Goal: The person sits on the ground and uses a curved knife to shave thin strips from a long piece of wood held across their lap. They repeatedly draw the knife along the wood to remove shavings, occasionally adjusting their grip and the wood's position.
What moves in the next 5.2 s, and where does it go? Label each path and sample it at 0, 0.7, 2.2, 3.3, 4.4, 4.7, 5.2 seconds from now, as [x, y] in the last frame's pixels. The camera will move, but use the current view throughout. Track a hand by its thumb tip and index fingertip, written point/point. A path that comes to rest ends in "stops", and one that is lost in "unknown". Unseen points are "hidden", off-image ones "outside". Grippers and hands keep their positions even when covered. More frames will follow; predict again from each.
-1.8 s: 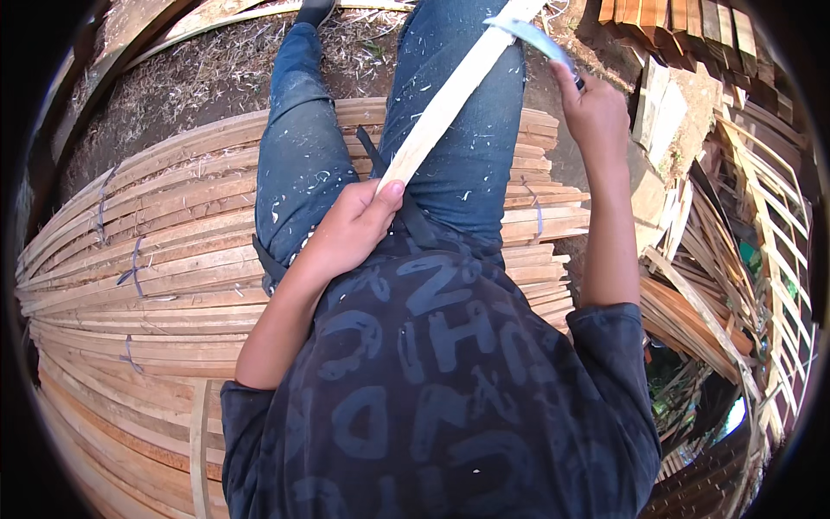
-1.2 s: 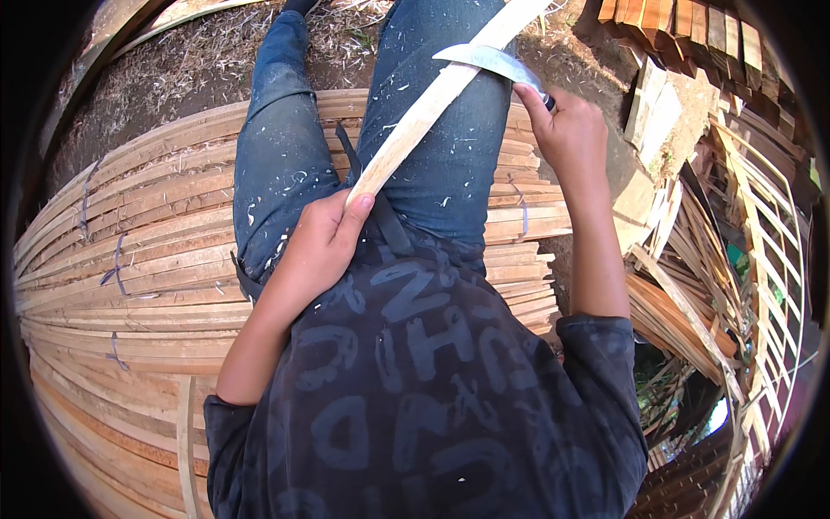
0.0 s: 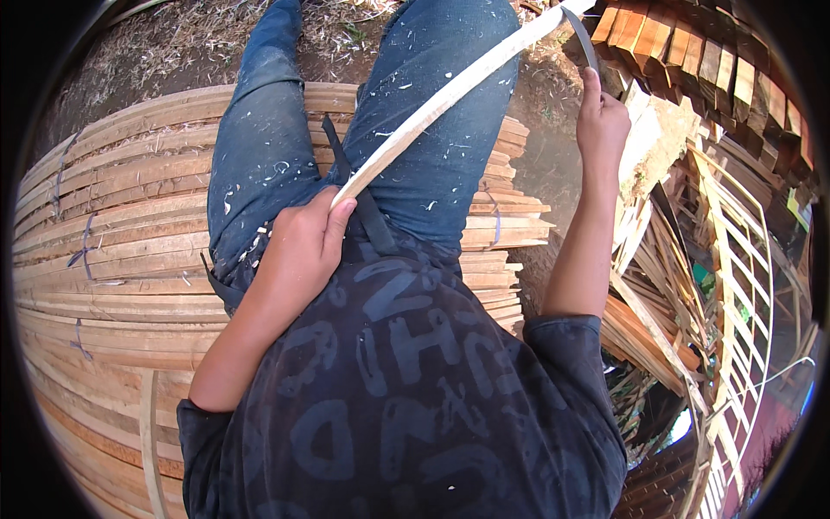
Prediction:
long pale wooden strip: [450, 92] [451, 85] [424, 63] [452, 81] [458, 82] stops
curved knife with wooden handle: [587, 49] [541, 59] [579, 83] [478, 101] [531, 74] [537, 70] [542, 68]
left hand: [349, 200]/[338, 211] [342, 201]/[331, 213] [323, 192]/[318, 198] [343, 174]/[327, 183] [348, 178]/[325, 221] [349, 177]/[331, 219] [353, 174]/[332, 216]
right hand: [581, 71]/[582, 105] [541, 79]/[560, 111] [572, 105]/[560, 145] [482, 125]/[505, 147] [527, 97]/[560, 115] [536, 91]/[565, 107] [541, 92]/[568, 117]

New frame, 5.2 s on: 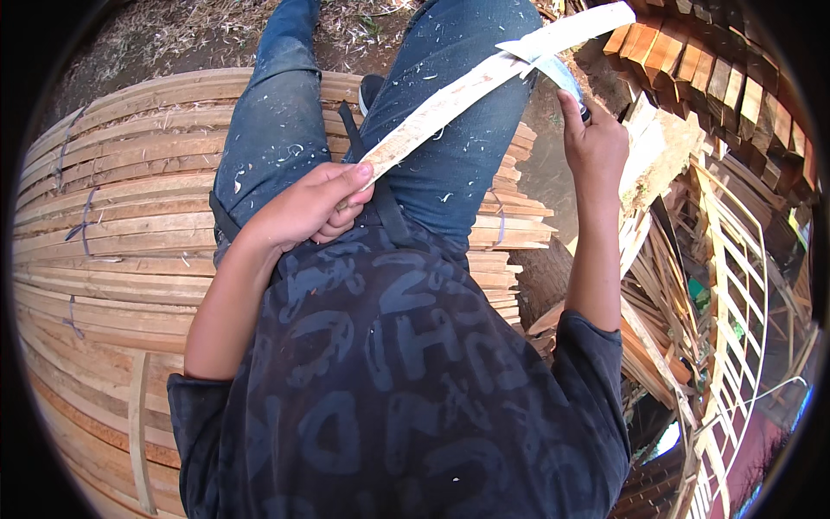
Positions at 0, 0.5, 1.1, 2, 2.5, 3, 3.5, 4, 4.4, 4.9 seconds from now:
long pale wooden strip: [482, 78] [484, 77] [491, 82] [481, 67] [481, 57] [488, 67] [492, 38] [449, 54] [389, 48] [452, 87]
curved knife with wooden handle: [555, 70] [474, 101] [580, 51] [616, 47] [642, 59] [526, 60] [472, 76] [481, 86] [497, 106] [495, 85]
left hand: [370, 160]/[346, 201] [372, 161]/[351, 200] [368, 158]/[344, 200] [358, 161]/[338, 201] [347, 159]/[330, 200] [352, 159]/[342, 197] [385, 131]/[369, 167] [333, 177]/[320, 217] [282, 193]/[277, 238] [336, 200]/[321, 238]
right hand: [554, 93]/[577, 119] [486, 121]/[531, 135] [576, 72]/[596, 98] [608, 58]/[626, 91] [644, 83]/[634, 112] [528, 86]/[516, 123] [485, 101]/[507, 124] [482, 105]/[508, 128] [491, 122]/[509, 134] [492, 104]/[511, 119]

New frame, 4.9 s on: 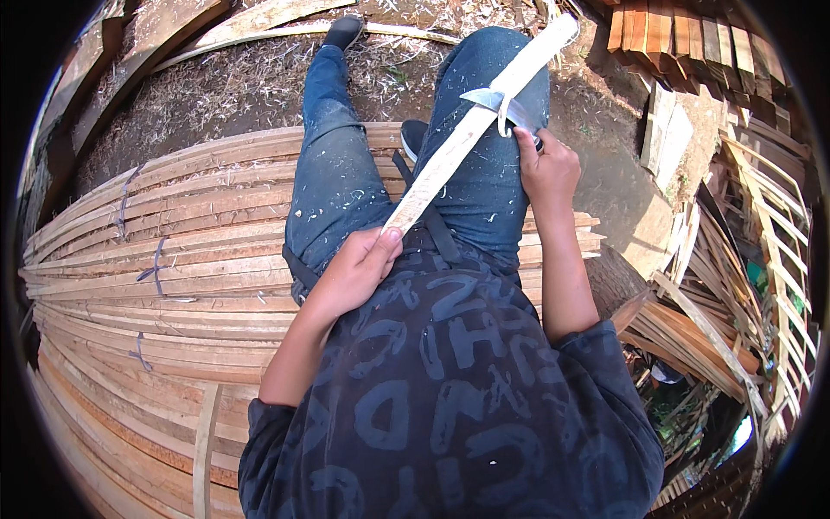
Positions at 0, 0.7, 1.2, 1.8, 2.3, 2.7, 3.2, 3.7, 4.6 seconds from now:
long pale wooden strip: [475, 122] [428, 155] [432, 187] [451, 128] [481, 119] [467, 129] [428, 161] [394, 200] [489, 131]
curved knife with wooden handle: [512, 112] [521, 112] [528, 102] [543, 124] [502, 108] [505, 108] [508, 110] [519, 105] [512, 121]
left hand: [398, 228]/[389, 261] [340, 298]/[337, 327] [338, 311]/[334, 337] [347, 252]/[338, 287] [395, 212]/[380, 245] [376, 231]/[367, 267] [339, 282]/[333, 314] [315, 336]/[313, 367] [394, 213]/[374, 244]
right hand: [513, 129]/[533, 138] [520, 132]/[535, 143] [535, 124]/[540, 143] [541, 143]/[543, 161] [510, 130]/[530, 146] [507, 131]/[531, 147] [512, 130]/[533, 143] [522, 122]/[537, 143] [515, 138]/[533, 152]

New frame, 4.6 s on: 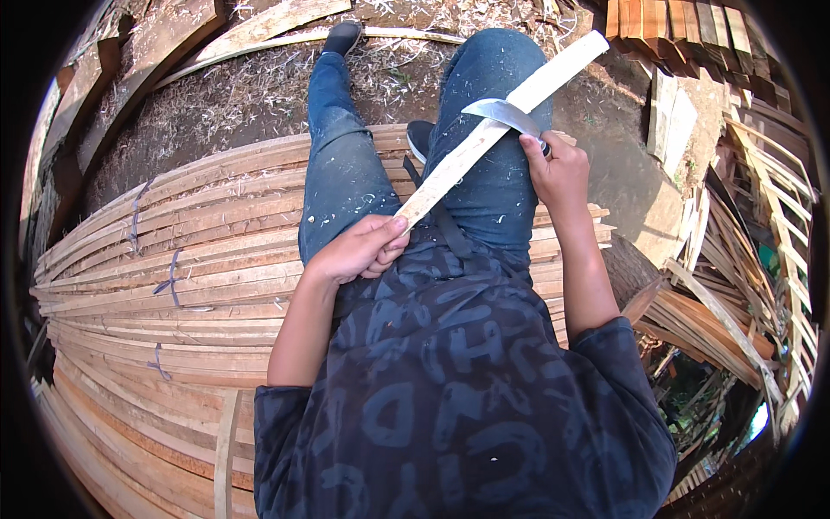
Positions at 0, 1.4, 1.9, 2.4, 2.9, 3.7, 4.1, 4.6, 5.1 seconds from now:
long pale wooden strip: [492, 130] [456, 119] [449, 128] [433, 157] [416, 187] [395, 121] [501, 111] [500, 107] [495, 96]
curved knife with wooden handle: [514, 118] [499, 118] [500, 118] [515, 112] [528, 101] [558, 110] [527, 114] stops
left hand: [403, 215]/[386, 247] [390, 208]/[374, 245] [378, 223]/[364, 261] [350, 269]/[337, 304] [335, 308]/[326, 339] [325, 253]/[316, 286] [420, 195]/[407, 228] [420, 184]/[403, 220] [431, 182]/[416, 215]
right hand: [518, 135]/[537, 148] [503, 134]/[533, 147] [502, 136]/[535, 149] [513, 130]/[539, 146] [528, 121]/[544, 142] [555, 134]/[550, 157] [527, 136]/[543, 159] [516, 140]/[541, 157] [535, 159]/[549, 155]

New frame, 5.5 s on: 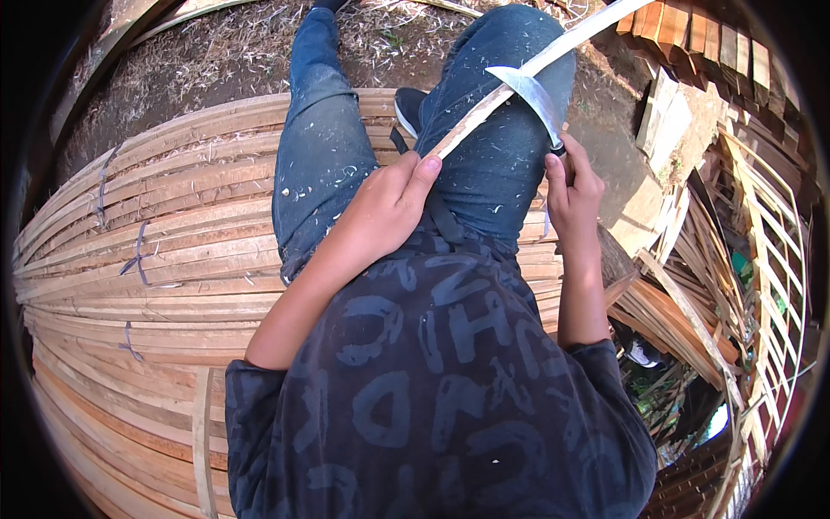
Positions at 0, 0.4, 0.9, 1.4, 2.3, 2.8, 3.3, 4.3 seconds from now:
long pale wooden strip: [514, 82] [498, 90] [458, 116] [409, 150] [435, 132] [407, 169] [462, 127] [431, 157]
curved knife with wooden handle: [537, 99] [520, 98] [522, 95] [550, 79] [525, 90] [553, 80] [534, 93] [538, 89]
left hand: [432, 156]/[413, 186] [427, 159]/[410, 181] [381, 210]/[364, 222] [319, 276]/[314, 279] [348, 249]/[335, 249] [318, 290]/[316, 299] [364, 223]/[359, 242] [330, 270]/[330, 283]
right hand: [548, 155]/[557, 143] [528, 146]/[540, 147] [526, 140]/[539, 143] [544, 127]/[547, 134] [527, 133]/[545, 140] [549, 126]/[556, 139] [538, 136]/[552, 143] [543, 133]/[555, 139]

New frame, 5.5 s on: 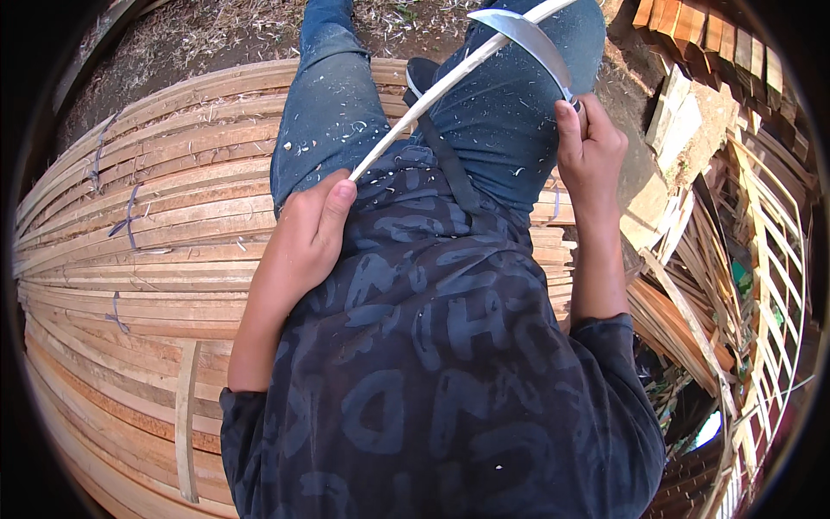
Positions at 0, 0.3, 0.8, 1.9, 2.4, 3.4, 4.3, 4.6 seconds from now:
long pale wooden strip: [454, 78] [466, 81] [499, 92] [500, 78] [499, 73] [503, 54] [506, 61] [503, 76]
curved knife with wooden handle: [542, 49] [551, 44] [699, 52] [693, 42] [601, 31] [197, 327] [461, 62] [531, 30]
left hand: [342, 175]/[343, 213] [378, 170]/[375, 208] [370, 181]/[366, 219] [380, 168]/[375, 208] [382, 164]/[375, 205] [382, 148]/[374, 186] [404, 151]/[379, 145] [403, 155]/[386, 131]
right hand: [553, 100]/[568, 114] [566, 92]/[588, 109] [685, 83]/[677, 113] [686, 79]/[683, 110] [614, 71]/[630, 99] [407, 445]/[326, 375] [505, 129]/[534, 120] [517, 94]/[545, 87]

